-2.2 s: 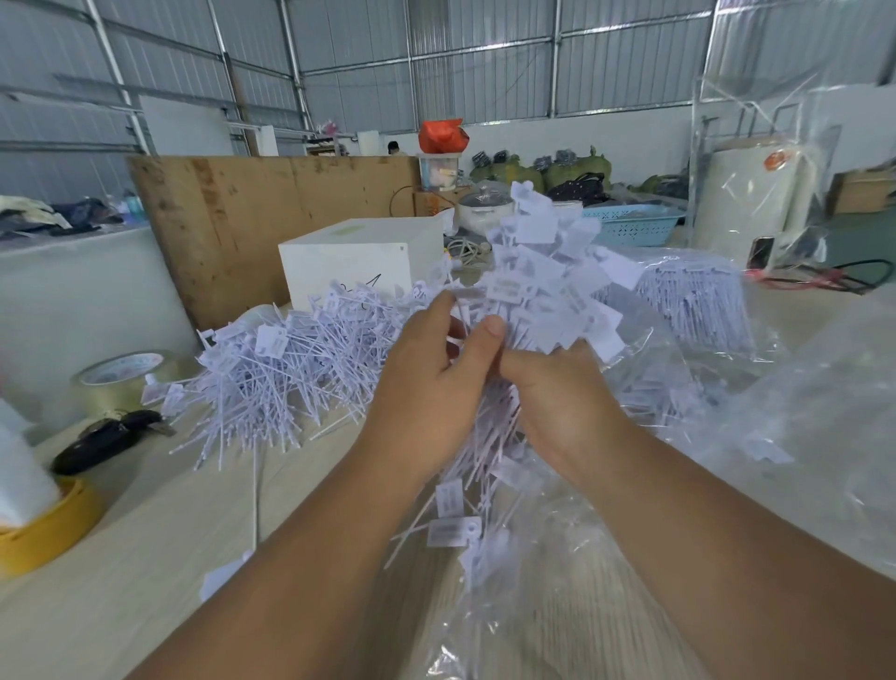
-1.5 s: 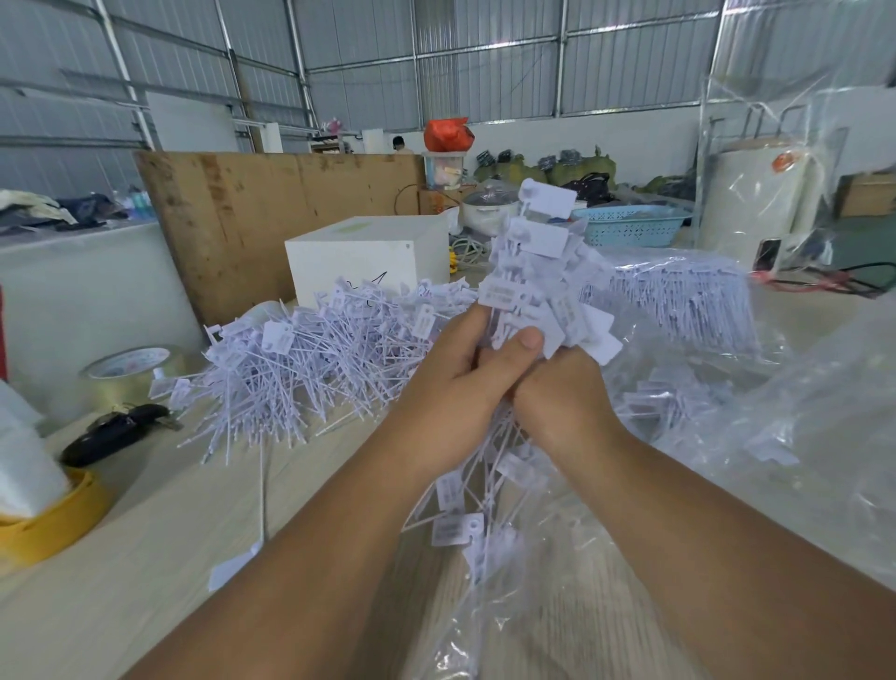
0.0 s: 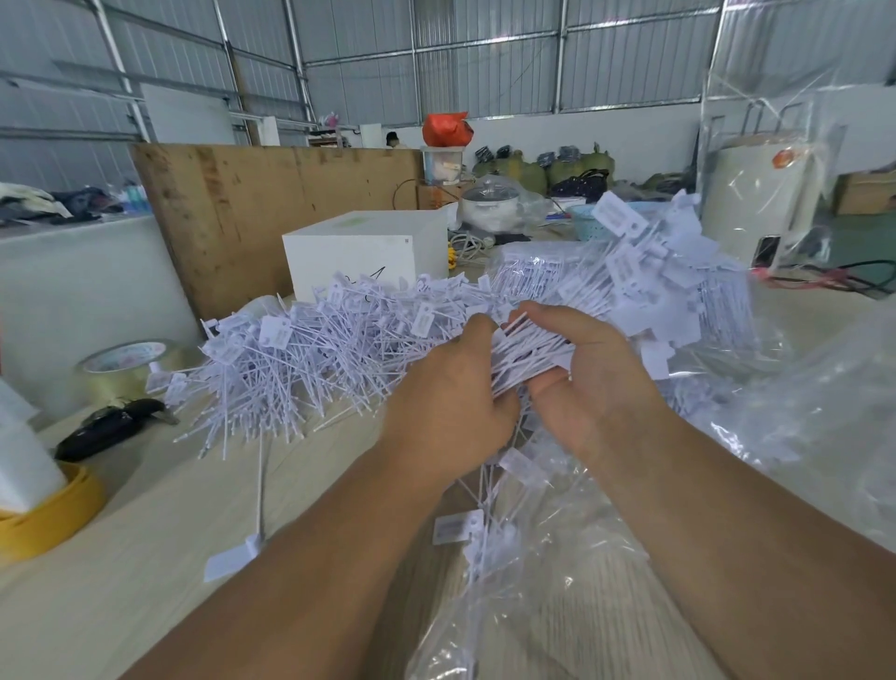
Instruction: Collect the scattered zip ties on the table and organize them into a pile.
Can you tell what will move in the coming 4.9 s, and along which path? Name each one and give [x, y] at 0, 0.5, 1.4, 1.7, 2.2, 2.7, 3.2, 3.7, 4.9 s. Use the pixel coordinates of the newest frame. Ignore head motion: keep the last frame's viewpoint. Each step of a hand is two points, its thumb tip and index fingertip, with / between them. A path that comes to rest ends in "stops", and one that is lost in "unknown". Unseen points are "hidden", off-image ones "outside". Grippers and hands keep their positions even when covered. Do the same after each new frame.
large bundle of white zip ties: [605, 306] [620, 309] [623, 305] [635, 301] [634, 310] [623, 296] [583, 314] [563, 323] [782, 361]
clear plastic bag: [721, 443] [721, 443] [721, 443] [721, 443] [721, 443] [721, 443] [721, 443] [721, 443] [795, 512]
left hand: [508, 380]/[502, 340] [500, 361]/[497, 352] [464, 330]/[498, 330] [521, 368]/[505, 335] [516, 338]/[511, 356] [555, 359]/[528, 373] [562, 370]/[547, 407] [497, 338]/[507, 323] [520, 407]/[527, 406]
right hand: [513, 311]/[519, 308] [551, 299]/[571, 298] [564, 303]/[586, 299] [576, 294]/[598, 291] [550, 310]/[570, 309] [539, 307]/[543, 309] [520, 334]/[521, 325] [516, 355]/[520, 352] [764, 416]/[810, 422]

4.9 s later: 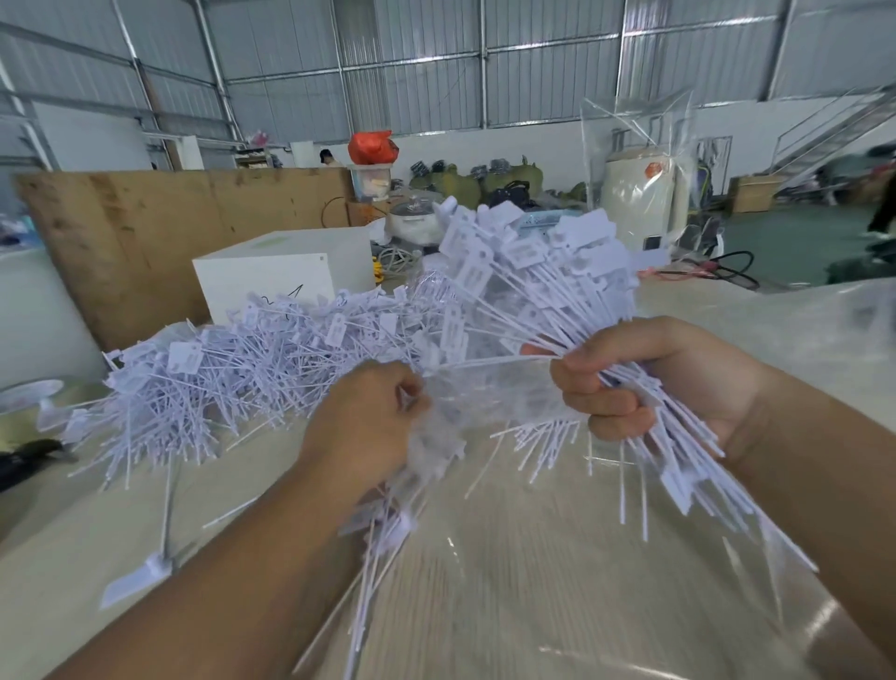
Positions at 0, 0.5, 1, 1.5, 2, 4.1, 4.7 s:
large bundle of white zip ties: [581, 336] [592, 353] [567, 422] [617, 372] [579, 378] [516, 377] [513, 370]
clear plastic bag: [637, 463] [648, 454] [650, 422] [667, 390] [666, 400] [670, 408] [675, 405]
left hand: [419, 403]/[423, 400] [444, 426]/[443, 433] [406, 358]/[412, 369] [450, 399]/[450, 399] [520, 494]/[499, 492] [569, 507]/[506, 494] [530, 518]/[502, 505]
right hand: [573, 382]/[602, 382] [618, 440]/[643, 445] [619, 487]/[602, 468] [615, 422]/[629, 409] [551, 442]/[573, 404] [535, 427]/[551, 443] [544, 406]/[535, 405]

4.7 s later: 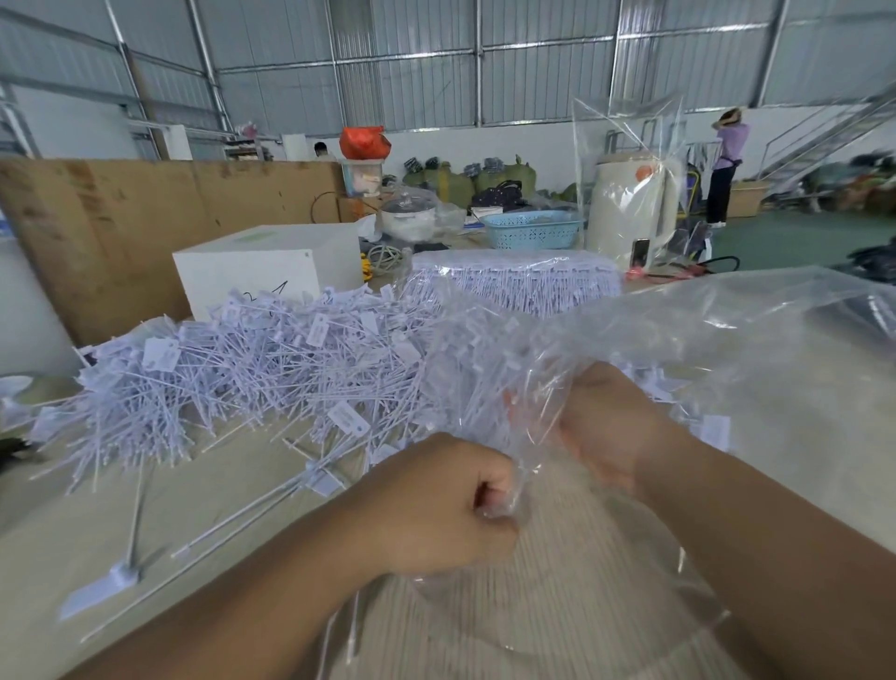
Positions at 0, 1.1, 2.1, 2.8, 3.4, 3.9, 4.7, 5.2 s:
large bundle of white zip ties: [497, 376] [480, 384] stops
clear plastic bag: [658, 414] [644, 419] [635, 443] [621, 452] [587, 443] [595, 447] stops
few loose white zip ties: [350, 541] [350, 541] [350, 541] [316, 543] [278, 528] [279, 523] [270, 512] [245, 499]
left hand: [511, 526]/[483, 513] [484, 460]/[468, 457] [390, 373]/[370, 382] [386, 493]/[370, 479] [394, 455]/[357, 462] [383, 431]/[361, 451] [343, 500]/[343, 466] [355, 444]/[350, 425]
right hand: [528, 411]/[519, 411] [494, 418]/[542, 437] [478, 419]/[477, 398] [384, 471]/[440, 508] [394, 478]/[407, 486] [356, 480]/[393, 461] [362, 479]/[397, 465] [369, 477]/[395, 467]

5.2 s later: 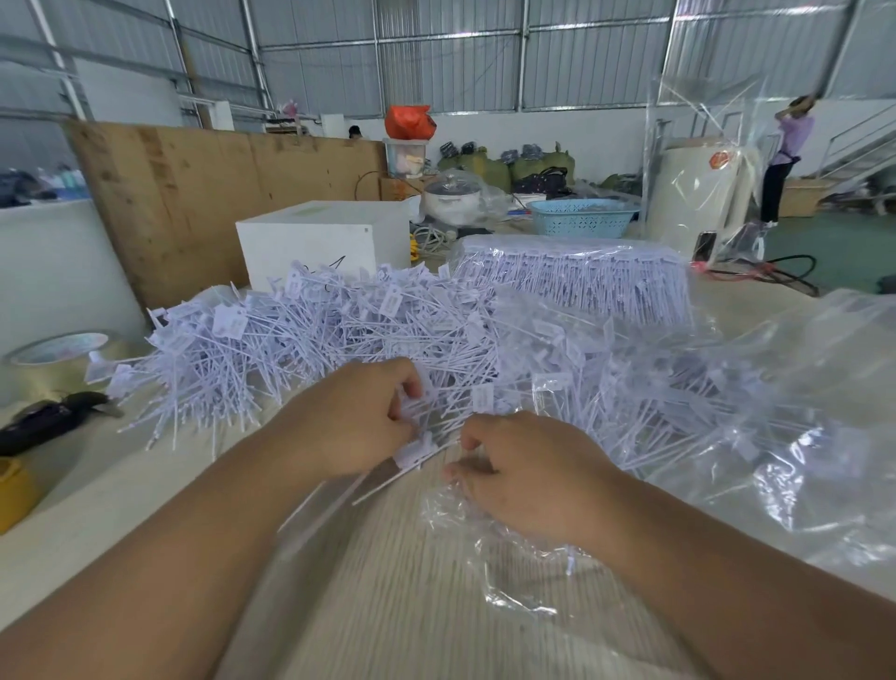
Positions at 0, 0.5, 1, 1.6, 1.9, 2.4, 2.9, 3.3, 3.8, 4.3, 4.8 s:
few loose white zip ties: [367, 470] [346, 459] hidden hidden hidden hidden hidden hidden hidden hidden hidden
small bunch of white zip ties: hidden hidden [442, 382] [442, 391] [440, 407] [442, 412] [450, 407] [449, 399] [442, 401] [419, 422] [420, 406]
left hand: [424, 424]/[422, 404] [403, 438]/[380, 439] [468, 409]/[424, 348] [444, 394]/[418, 403] [454, 413]/[397, 429] [413, 389]/[400, 403] [447, 378]/[410, 365] [474, 423]/[431, 374] [457, 400]/[406, 362] [370, 488]/[378, 419] [406, 431]/[393, 378]
right hand: [443, 458]/[464, 450] [448, 458]/[464, 448] [445, 457]/[455, 447] [464, 437]/[474, 435] [466, 426]/[464, 381] [476, 417]/[488, 390] [489, 413]/[502, 351] [480, 432]/[466, 397] [475, 437]/[467, 439] [473, 436]/[457, 392] [471, 441]/[450, 397]

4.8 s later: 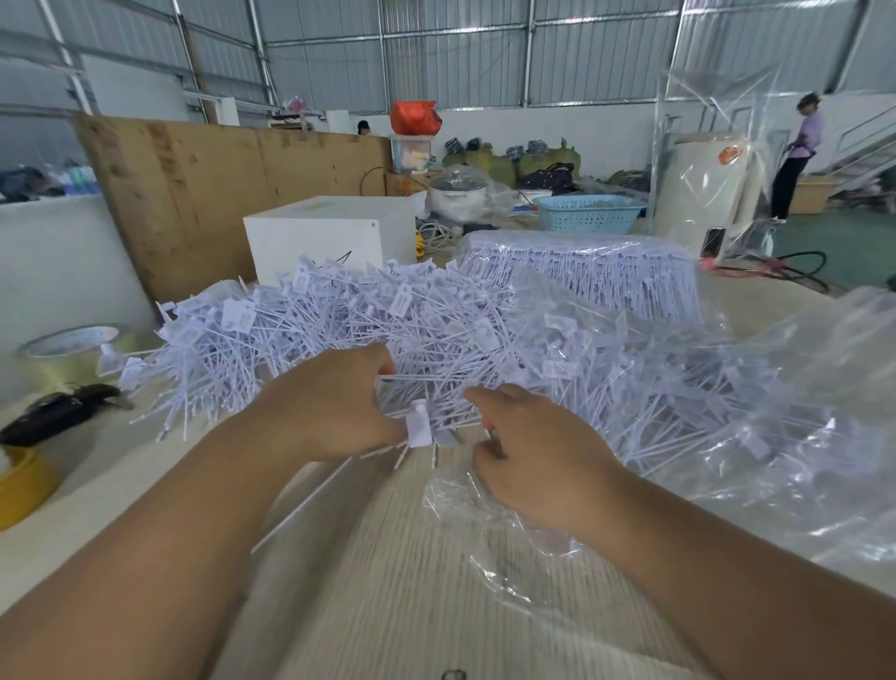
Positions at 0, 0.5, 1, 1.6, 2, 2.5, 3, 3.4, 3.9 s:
small bunch of white zip ties: [427, 400] [429, 402] [435, 398] [444, 391] [436, 371] [427, 349] [488, 371] [527, 393] [525, 388]
left hand: [413, 424]/[400, 371] [361, 449]/[356, 436] [383, 427]/[390, 415] [434, 411]/[398, 422] [400, 367]/[374, 388] [371, 352]/[340, 380] [467, 389]/[422, 411] [513, 409]/[479, 417] [470, 336]/[489, 403]
right hand: [478, 434]/[457, 391] [473, 435]/[465, 402] [472, 436]/[465, 421] [470, 439]/[447, 387] [478, 434]/[476, 351] [474, 400]/[500, 441] [511, 333]/[484, 345] [501, 357]/[486, 367] [511, 355]/[501, 372]

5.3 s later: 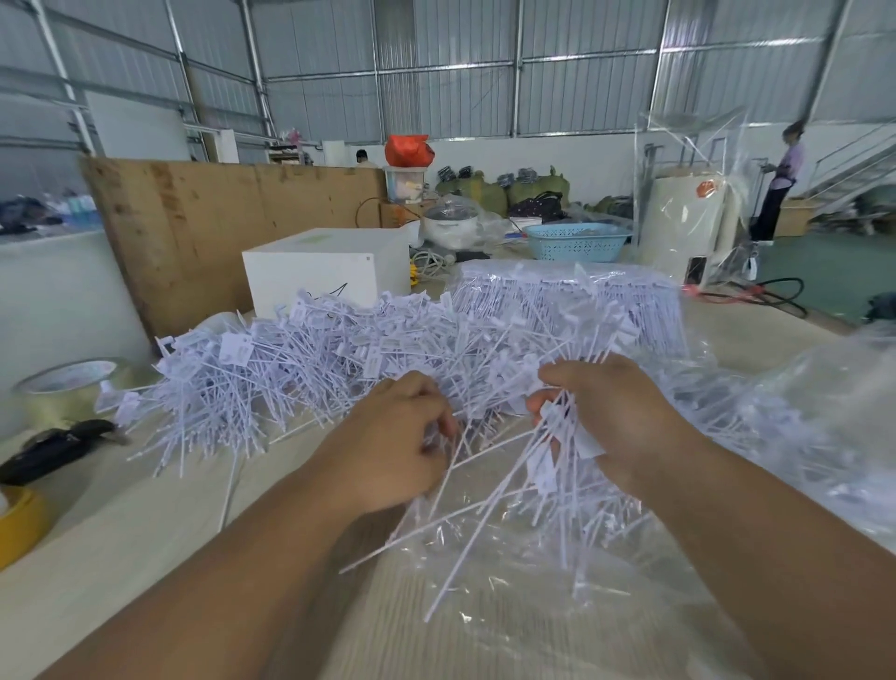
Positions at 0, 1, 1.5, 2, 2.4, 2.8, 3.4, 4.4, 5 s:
small bunch of white zip ties: [560, 414] [599, 408] [575, 437] [587, 423] [580, 409] [579, 408] [595, 395] [697, 316] [570, 431]
left hand: [437, 452]/[458, 436] [563, 328]/[550, 396] [551, 370]/[543, 381] [515, 356]/[524, 353] [526, 335]/[525, 343] [466, 330]/[474, 340] [474, 315]/[476, 370] [598, 497]/[556, 479] [550, 445]/[546, 437]
right hand: [535, 374]/[532, 381] [568, 370]/[557, 403] [542, 402]/[532, 432] [579, 387]/[572, 428] [579, 384]/[570, 408] [615, 379]/[612, 388] [634, 350]/[624, 364] [645, 322]/[632, 352] [565, 488]/[597, 481]

